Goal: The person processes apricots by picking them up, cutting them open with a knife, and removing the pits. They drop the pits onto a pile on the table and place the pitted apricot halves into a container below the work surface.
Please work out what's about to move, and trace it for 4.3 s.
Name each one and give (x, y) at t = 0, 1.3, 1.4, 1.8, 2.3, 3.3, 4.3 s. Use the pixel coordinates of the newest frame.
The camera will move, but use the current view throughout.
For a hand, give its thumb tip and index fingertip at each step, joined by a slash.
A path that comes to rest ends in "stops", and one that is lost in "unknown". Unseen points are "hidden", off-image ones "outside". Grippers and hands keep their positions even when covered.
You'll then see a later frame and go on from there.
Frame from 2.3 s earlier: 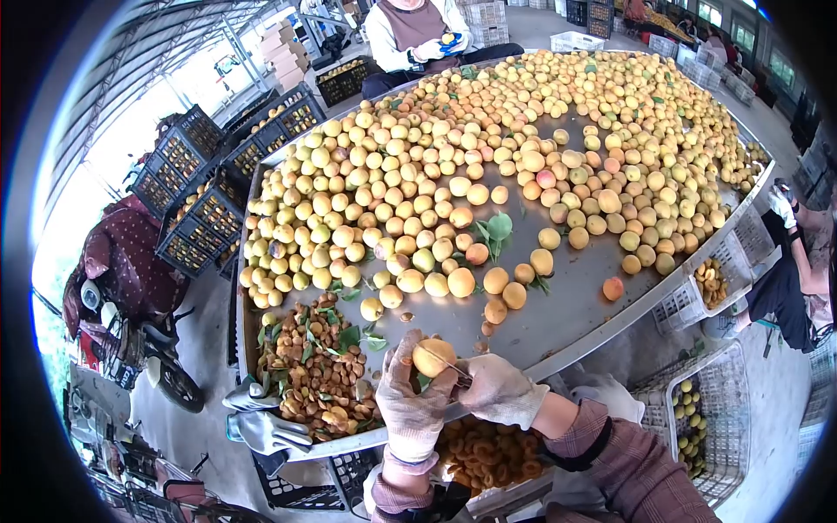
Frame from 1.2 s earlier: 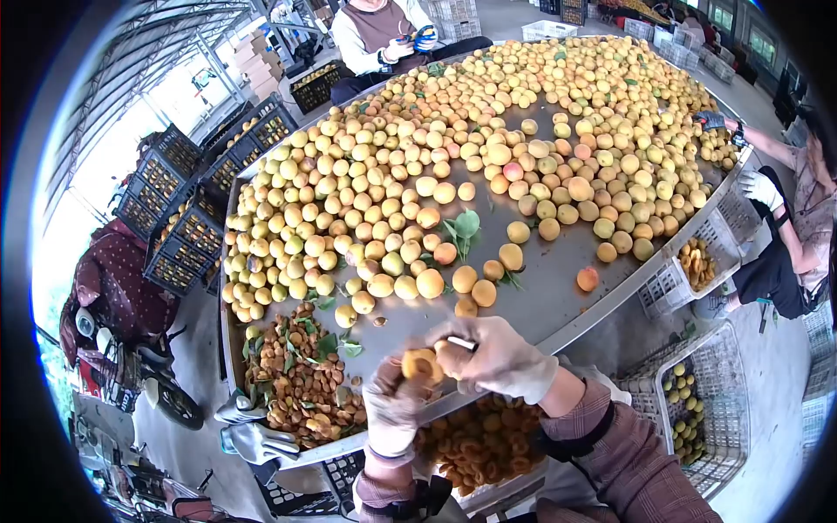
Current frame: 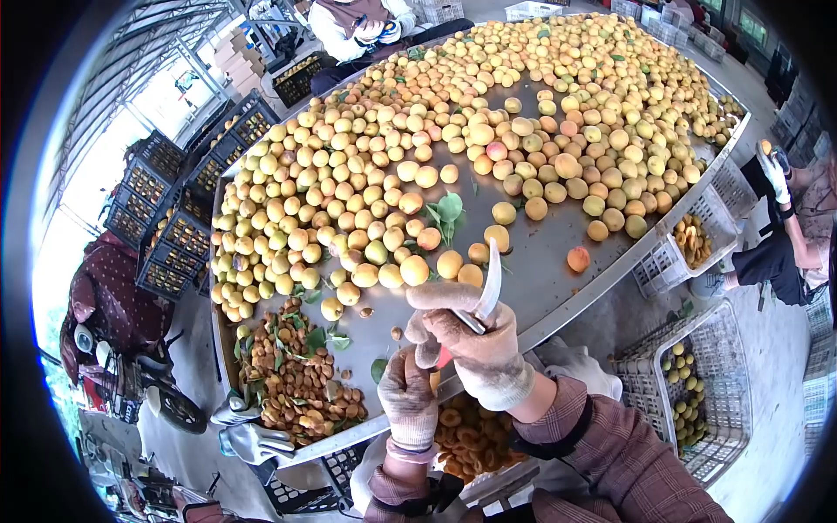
red-handled curved knife: (473, 318) (552, 270) (565, 266) (592, 265) (606, 270) (634, 277) (631, 277)
yellow-orange apricot: (430, 379) (377, 369) (452, 419) hidden hidden hidden hidden
left hand: (406, 353)/(422, 346) (391, 370)/(378, 345) (461, 427)/(457, 392) (451, 339)/(463, 317) (502, 411)/(507, 399) (390, 405)/(379, 385) (481, 410)/(482, 403)
right hand: (430, 319)/(415, 293) (548, 231)/(541, 210) (562, 229)/(556, 209) (593, 227)/(584, 206) (611, 231)/(600, 207) (643, 236)/(635, 222) (637, 238)/(623, 218)

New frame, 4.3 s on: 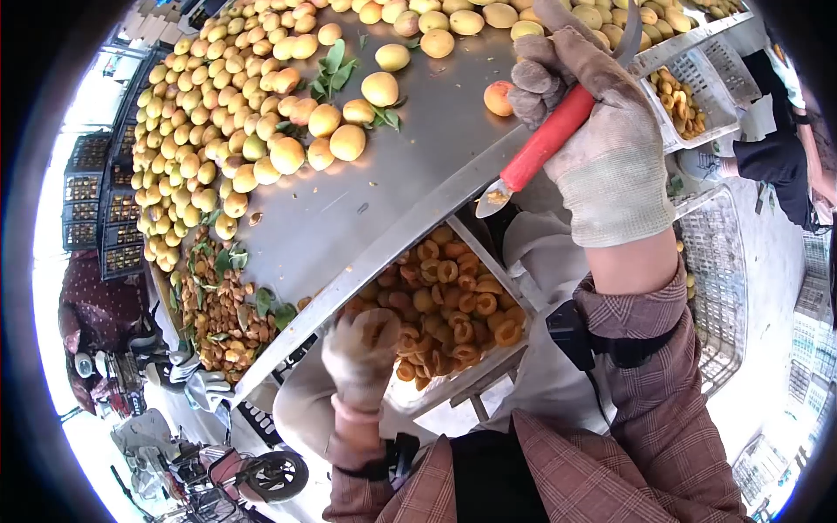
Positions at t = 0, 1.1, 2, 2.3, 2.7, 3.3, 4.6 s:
red-handled curved knife: (573, 110) (590, 122) (617, 124) (569, 148) (602, 122) (573, 91) (276, 310)
small orange apricot: (320, 153) (320, 153) (320, 153) (320, 153) (320, 153) (320, 153) (214, 311)
left hand: (385, 321)/(382, 312) (409, 333)/(391, 317) (512, 328)/(516, 314) (473, 352)/(466, 323) (394, 324)/(378, 304) (295, 160)/(293, 145) (218, 329)/(180, 275)
right hand: (571, 37)/(541, 11) (595, 45)/(570, 25) (634, 51)/(611, 37) (618, 55)/(598, 39) (625, 74)/(611, 65) (565, 14)/(512, 6) (268, 331)/(272, 321)

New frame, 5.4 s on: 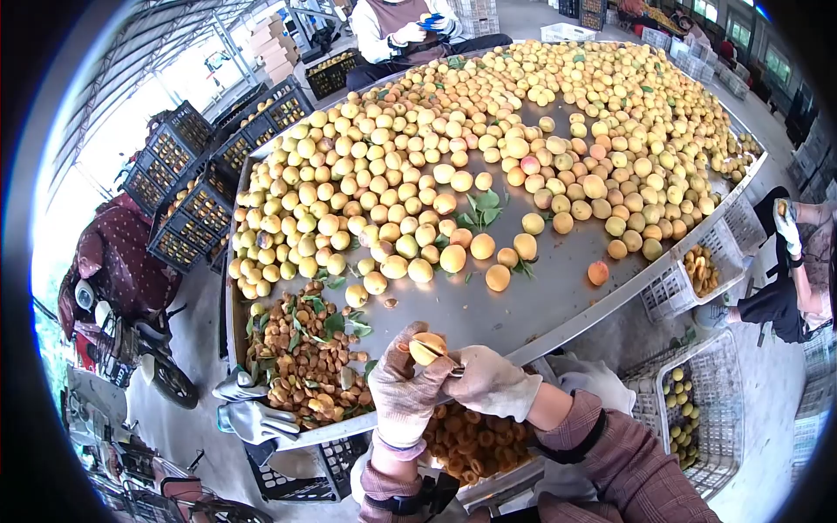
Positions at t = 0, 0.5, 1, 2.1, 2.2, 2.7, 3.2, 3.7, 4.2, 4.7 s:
red-handled curved knife: (452, 366) (466, 332) (492, 361) (535, 246) (510, 248) (458, 281) (592, 261) (515, 268) (469, 313) (442, 319)
small orange apricot: (428, 348) (450, 344) (413, 339) (433, 301) (430, 299) (413, 308) hidden hidden hidden hidden
orange apricot: (498, 277) (498, 277) (498, 277) (498, 277) (498, 277) (498, 277) (498, 278) (471, 271) (450, 290) (414, 285)
left hand: (449, 364)/(424, 328) (458, 361)/(445, 324) (388, 343)/(407, 320) (429, 308)/(432, 290) (421, 306)/(426, 288) (408, 312)/(415, 298) (485, 283)/(475, 271) (448, 278)/(445, 253) (432, 307)/(429, 278) (384, 293)/(406, 280)
right hand: (446, 377)/(442, 370) (441, 353)/(448, 330) (473, 372)/(460, 366) (509, 234)/(504, 220) (486, 250)/(478, 235) (439, 289)/(436, 284) (597, 218)/(579, 213) (509, 278)/(502, 283) (458, 326)/(454, 320) (436, 331)/(431, 323)

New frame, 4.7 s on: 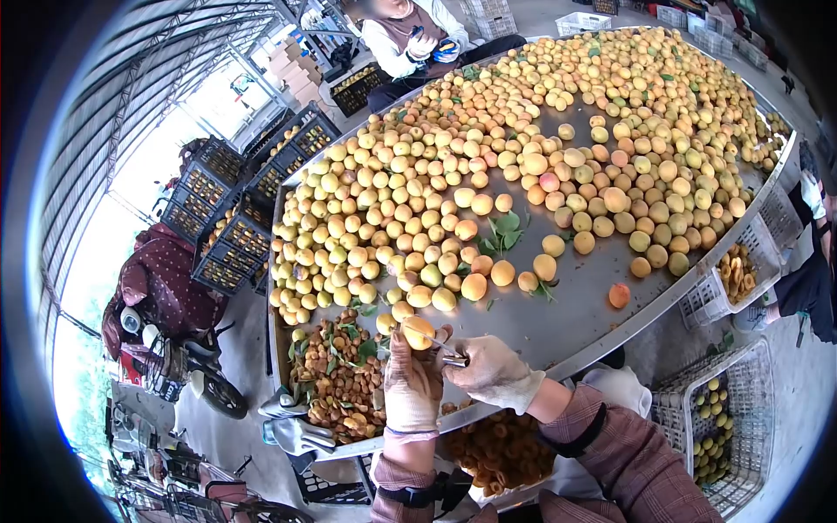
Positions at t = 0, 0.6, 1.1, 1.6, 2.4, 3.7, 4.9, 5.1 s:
red-handled curved knife: (451, 357) (441, 358) (448, 359) (447, 371) (476, 323) (519, 289) (511, 292) (500, 288)
orange apricot: (418, 332) (415, 338) (423, 336) (425, 339) (406, 344) (446, 324) hidden hidden
left hand: (394, 338)/(418, 322) (405, 344)/(397, 321) (439, 349)/(418, 317) (434, 350)/(415, 314) (391, 342)/(407, 323) (442, 325)/(450, 310) (373, 339)/(379, 328) (381, 321)/(380, 313)
right hand: (444, 368)/(441, 360) (432, 363)/(427, 357) (431, 371)/(428, 371) (441, 391)/(437, 392) (450, 339)/(439, 331) (515, 259)/(516, 243) (479, 287)/(474, 280) (469, 292)/(465, 284)

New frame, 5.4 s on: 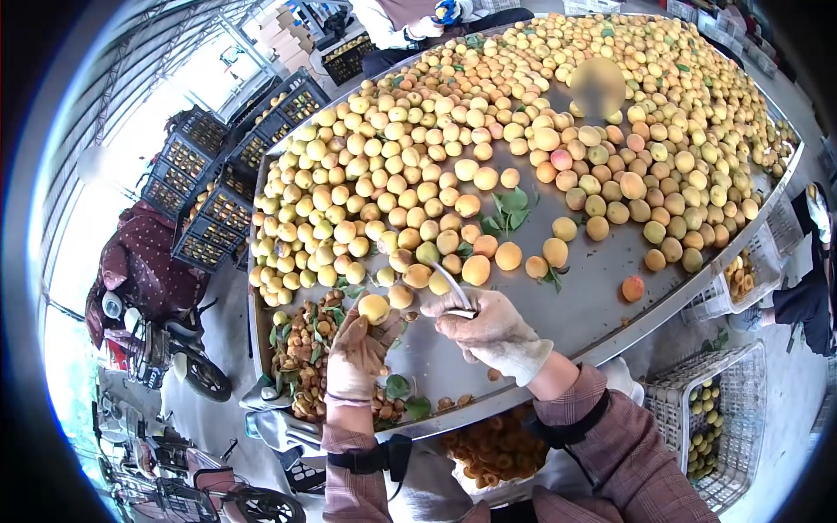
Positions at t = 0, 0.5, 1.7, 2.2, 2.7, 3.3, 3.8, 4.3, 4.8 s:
red-handled curved knife: (462, 306) (437, 348) (449, 353) (439, 374) (474, 323) (495, 361) (560, 303) (541, 285) (533, 290)
yellow apricot: (374, 309) (382, 335) (420, 331) (390, 340) (447, 349) (399, 332) (470, 349) (467, 335) (467, 336)
left hand: (358, 319)/(369, 297) (360, 342)/(372, 308) (448, 341)/(405, 298) (400, 357)/(380, 312) (459, 362)/(445, 317) (360, 334)/(395, 307) (453, 344)/(470, 325) (445, 330)/(463, 314) (446, 330)/(468, 318)
right hand: (441, 320)/(432, 314) (420, 366)/(414, 363) (434, 358)/(432, 351) (431, 388)/(428, 384) (444, 357)/(429, 316) (480, 392)/(459, 379) (518, 287)/(512, 260) (544, 247)/(539, 226) (536, 251)/(529, 232)

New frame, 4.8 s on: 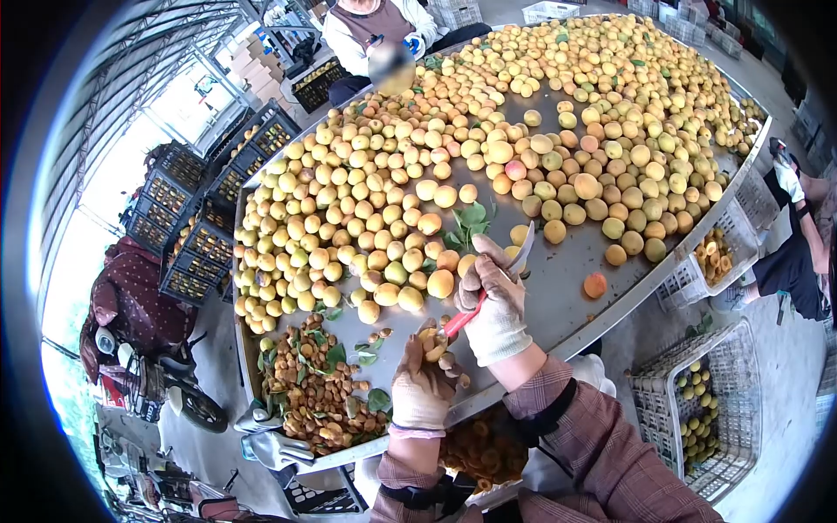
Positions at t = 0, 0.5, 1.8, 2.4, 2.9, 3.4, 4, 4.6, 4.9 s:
red-handled curved knife: (484, 295) (439, 316) (475, 297) (415, 344) (413, 351) (423, 354) (431, 327) (475, 306) (481, 305)
yellow apricot: (430, 344) (377, 332) hidden hidden hidden hidden hidden hidden hidden
golden apricot: (369, 311) (369, 311) (367, 311) (364, 326) (379, 338) (387, 334) (401, 339) (390, 361) (428, 371)
left hand: (410, 340)/(430, 327) (362, 331)/(381, 311) (374, 310)/(367, 311) (355, 335)/(353, 308) (389, 348)/(371, 318) (414, 348)/(382, 311) (419, 355)/(395, 317) (360, 348)/(391, 329) (404, 352)/(431, 344)
right hand: (483, 259)/(476, 243) (415, 320)/(403, 296) (461, 285)/(440, 275) (407, 360)/(402, 355) (406, 363)/(404, 356) (405, 361)/(403, 352) (408, 345)/(413, 326) (471, 263)/(444, 261) (473, 277)/(446, 266)

